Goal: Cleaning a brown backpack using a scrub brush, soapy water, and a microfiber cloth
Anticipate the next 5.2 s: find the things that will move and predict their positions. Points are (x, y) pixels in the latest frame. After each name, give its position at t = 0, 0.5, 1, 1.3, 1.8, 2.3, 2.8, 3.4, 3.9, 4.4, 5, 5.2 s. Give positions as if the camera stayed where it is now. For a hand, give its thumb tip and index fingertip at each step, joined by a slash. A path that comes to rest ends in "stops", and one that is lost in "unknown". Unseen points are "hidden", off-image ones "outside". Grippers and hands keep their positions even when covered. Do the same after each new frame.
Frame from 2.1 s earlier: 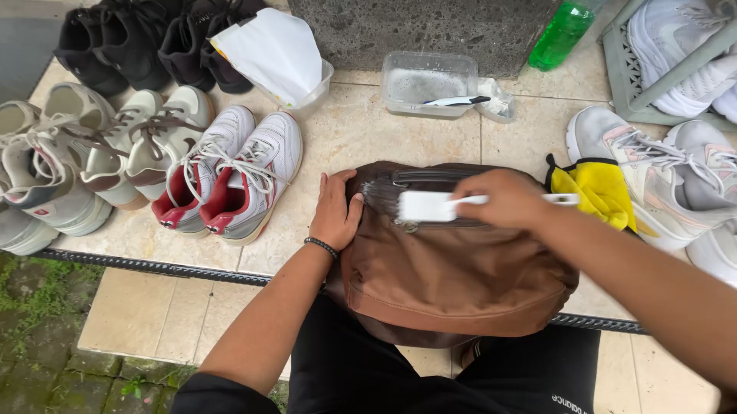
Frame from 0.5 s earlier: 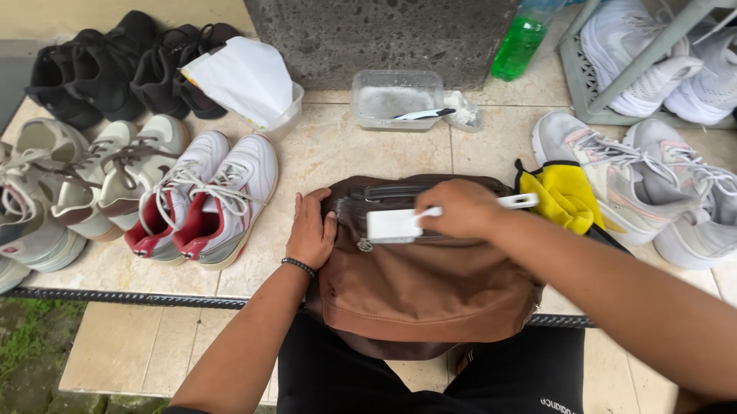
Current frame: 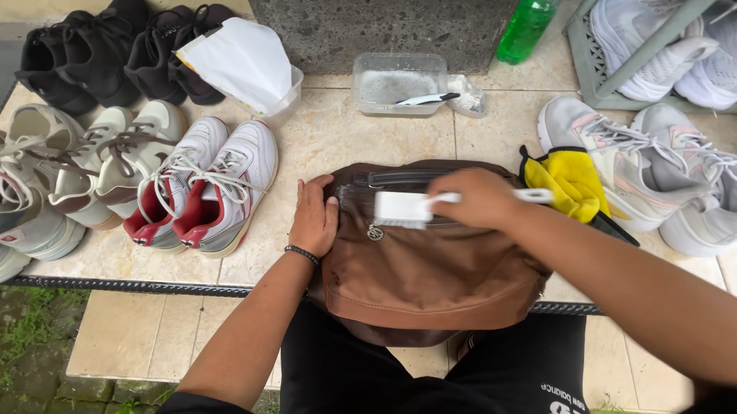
white scrub brush: (440, 201) (530, 206) (404, 199) (486, 208) (489, 210) (438, 219) (498, 210) (524, 202) (475, 224) (493, 212) (504, 234) (537, 218)
left hand: (333, 199)/(333, 181) (333, 198)/(333, 182) (323, 196)/(328, 181) (327, 198)/(328, 182) (336, 200)/(331, 183) (333, 200)/(329, 183) (333, 199)/(332, 184) (324, 197)/(328, 182) (323, 196)/(326, 184) (452, 275)/(435, 241) (465, 363)/(460, 296) (463, 362)/(460, 293)
right hand: (435, 207)/(432, 198) (539, 214)/(537, 210) (399, 205)/(397, 197) (493, 211)/(492, 206) (489, 210)/(485, 202) (423, 224)/(422, 215) (492, 211)/(488, 204) (514, 202)/(513, 192) (459, 227)/(457, 216) (466, 208)/(462, 198) (486, 240)/(480, 231) (521, 223)/(517, 216)

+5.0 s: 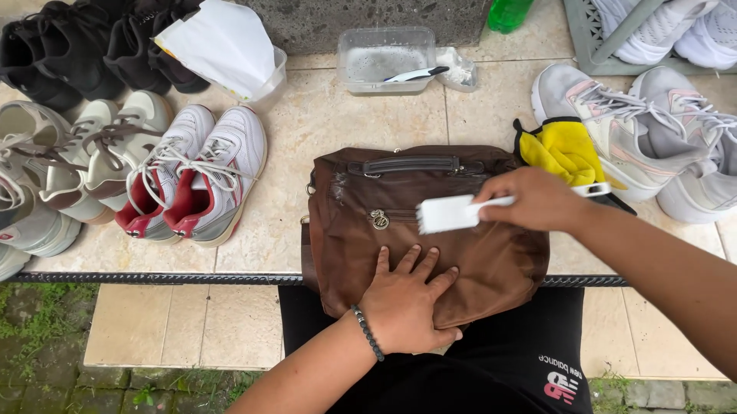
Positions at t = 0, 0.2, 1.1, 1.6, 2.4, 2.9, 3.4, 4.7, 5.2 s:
white scrub brush: (493, 204) (527, 185) (544, 169) (433, 66) (383, 77) stops
brown backpack: (426, 236) (427, 234) (428, 230) (429, 229) (424, 232) (426, 234) (384, 314) (425, 230) (427, 231)
yellow microfiber cloth: (562, 155) (562, 155) (562, 155) (562, 155) (562, 155) (610, 163) hidden (433, 190) (432, 207)
left hand: (461, 337)/(456, 271) (460, 335)/(456, 268) (444, 249)/(405, 188) (411, 194)/(397, 166) (405, 199)/(397, 170) (429, 171)/(424, 147) (502, 83)/(555, 33) (408, 216)/(393, 179) (415, 216)/(394, 185)
right hand: (482, 214)/(475, 205) (517, 195)/(513, 187) (524, 170)/(525, 163) (444, 87)/(443, 61) (527, 112)/(512, 101) (575, 104)/(572, 95) outside (401, 183)/(402, 156) (413, 199)/(403, 188)

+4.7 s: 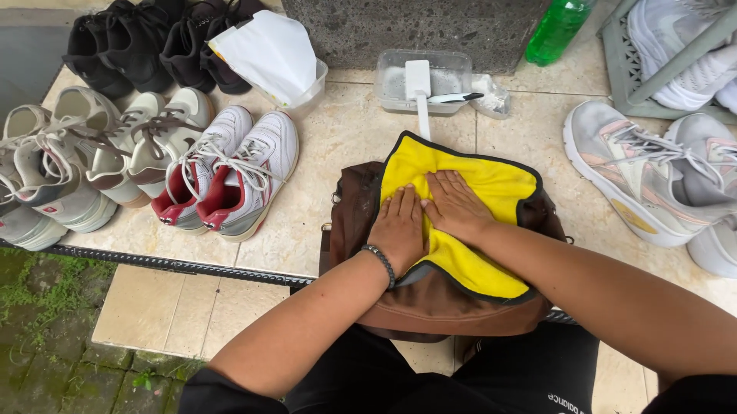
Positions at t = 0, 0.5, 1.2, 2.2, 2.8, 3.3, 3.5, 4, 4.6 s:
yellow microfiber cloth: (461, 216) (461, 235) (455, 235) (458, 240) (464, 243) (466, 233) (462, 230) (464, 228) (464, 223)
left hand: (428, 238)/(417, 199) (435, 238)/(417, 205) (424, 236)/(412, 209) (433, 241)/(411, 208) (388, 209)/(381, 194) (414, 190)/(413, 188) (426, 195)/(421, 169) (426, 193)/(416, 177) (445, 249)/(426, 193)
right hand: (424, 204)/(427, 178) (436, 222)/(426, 210) (428, 206)/(412, 192) (464, 230)/(452, 209) (509, 203)/(515, 182) (473, 181)/(476, 164) (448, 188)/(447, 173) (475, 237)/(475, 201) (483, 252)/(476, 220)

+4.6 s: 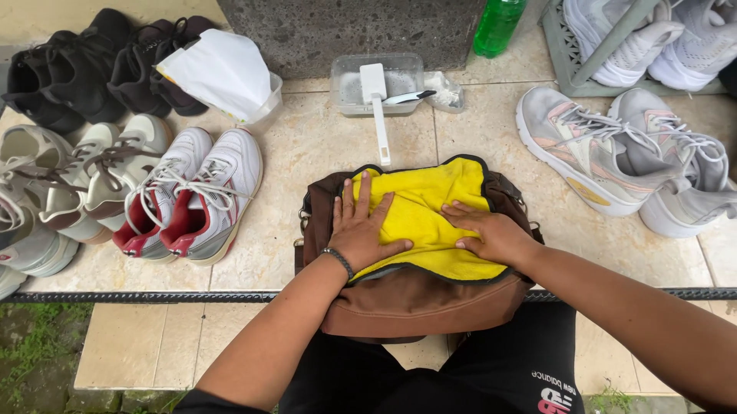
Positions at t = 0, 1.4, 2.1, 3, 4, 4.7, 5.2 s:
yellow microfiber cloth: (424, 219) (422, 204) (423, 206) (417, 206) (424, 208) (422, 203) (430, 205)
left hand: (413, 246)/(390, 193) (410, 230)/(386, 174) (412, 232)/(387, 175) (386, 252)/(386, 223) (407, 253)/(397, 217) (371, 217)/(380, 210) (315, 186)/(313, 178)
right hand: (452, 243)/(443, 213) (465, 222)/(468, 203) (459, 229)/(463, 189) (467, 243)/(471, 201) (482, 243)/(477, 222) (423, 225)/(412, 207) (371, 228)/(370, 222)

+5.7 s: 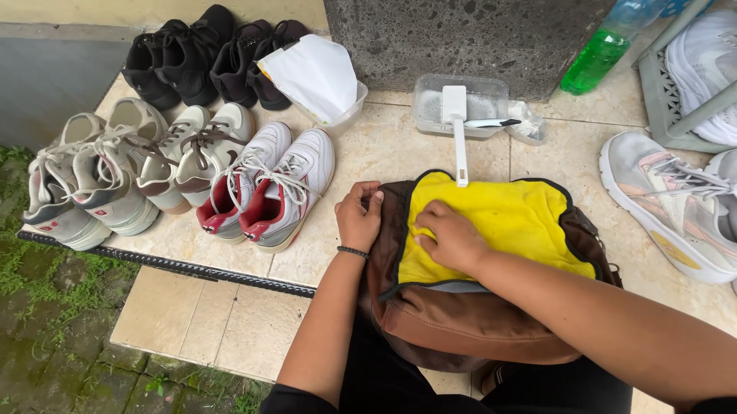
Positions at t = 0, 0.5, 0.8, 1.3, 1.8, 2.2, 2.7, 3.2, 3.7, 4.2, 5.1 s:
yellow microfiber cloth: (488, 230) (453, 221) (451, 222) (453, 222) (454, 222) (457, 228) (455, 230) (454, 232) (453, 231) (458, 231) (470, 241)
left hand: (379, 193)/(378, 186) (377, 196)/(374, 184) (378, 196)/(374, 176) (378, 197)/(379, 183) (381, 198)/(380, 185) (386, 206)/(391, 194) (389, 205)/(392, 201) (398, 206)/(393, 199) (388, 196)/(389, 199) (385, 195)/(386, 199) (377, 193)/(386, 195)
right hand: (419, 238)/(418, 227) (403, 225)/(389, 207) (406, 239)/(394, 200) (403, 227)/(386, 195) (406, 227)/(395, 206) (401, 207)/(400, 197) (402, 208)/(406, 203) (411, 199)/(406, 197) (403, 217)/(404, 207) (408, 232)/(403, 222) (434, 249)/(432, 242)

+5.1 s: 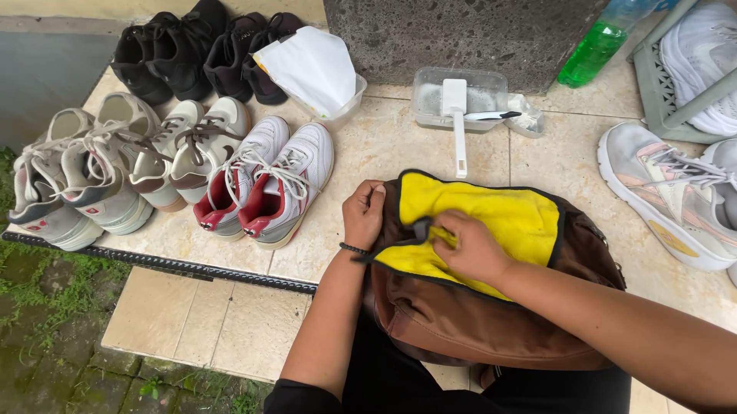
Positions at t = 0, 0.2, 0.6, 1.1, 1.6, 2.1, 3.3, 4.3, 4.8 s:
yellow microfiber cloth: (472, 232) (458, 226) (460, 225) (462, 227) (462, 226) (463, 225) (459, 231) (469, 227) (509, 245)
left hand: (377, 186)/(387, 188) (382, 194)/(385, 185) (378, 190)/(381, 187) (377, 191)/(376, 187) (379, 191)/(375, 189) (377, 191)/(373, 190) (377, 191)/(370, 189) (383, 190)/(373, 184) (377, 190)/(365, 188)
right hand: (436, 241)/(434, 234) (405, 248)/(398, 229) (404, 246)/(406, 227) (408, 243)/(402, 231) (409, 244)/(409, 239) (413, 250)/(419, 250) (403, 250)/(387, 224) (418, 248)/(400, 219) (487, 252)/(474, 227)

